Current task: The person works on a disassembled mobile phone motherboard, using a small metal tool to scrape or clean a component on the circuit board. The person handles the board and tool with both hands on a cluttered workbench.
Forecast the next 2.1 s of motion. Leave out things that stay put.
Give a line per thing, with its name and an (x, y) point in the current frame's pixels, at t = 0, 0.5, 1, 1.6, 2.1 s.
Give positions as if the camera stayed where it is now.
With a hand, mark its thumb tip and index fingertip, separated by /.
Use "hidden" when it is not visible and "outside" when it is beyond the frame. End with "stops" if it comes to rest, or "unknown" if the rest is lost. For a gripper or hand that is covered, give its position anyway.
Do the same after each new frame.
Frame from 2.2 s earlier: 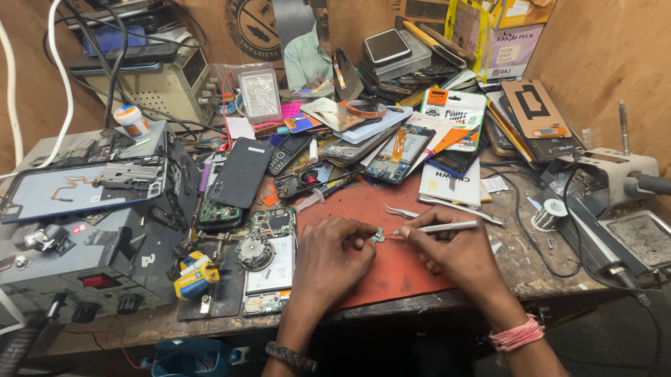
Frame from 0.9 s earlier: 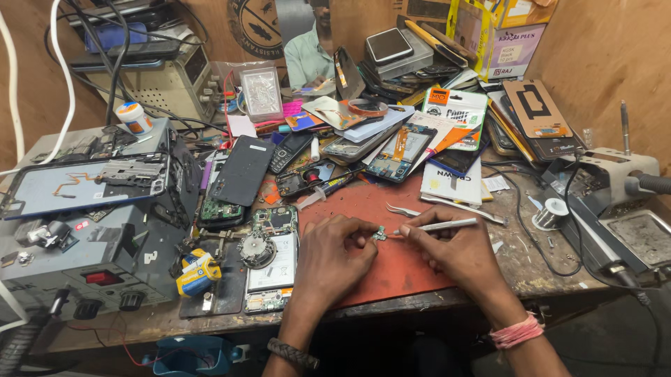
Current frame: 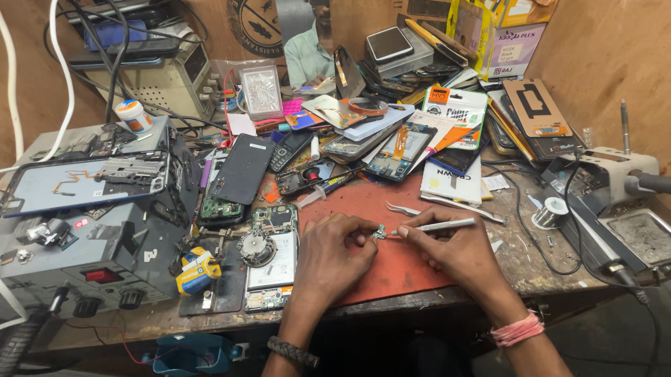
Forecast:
left hand: (370, 243)/(375, 230) (371, 242)/(372, 226) (374, 240)/(366, 230) (373, 241)/(361, 225) (368, 244)/(371, 226)
right hand: (405, 231)/(407, 231) (410, 224)/(413, 223) (413, 224)/(409, 209) (410, 227)/(407, 221) (408, 230)/(407, 225)

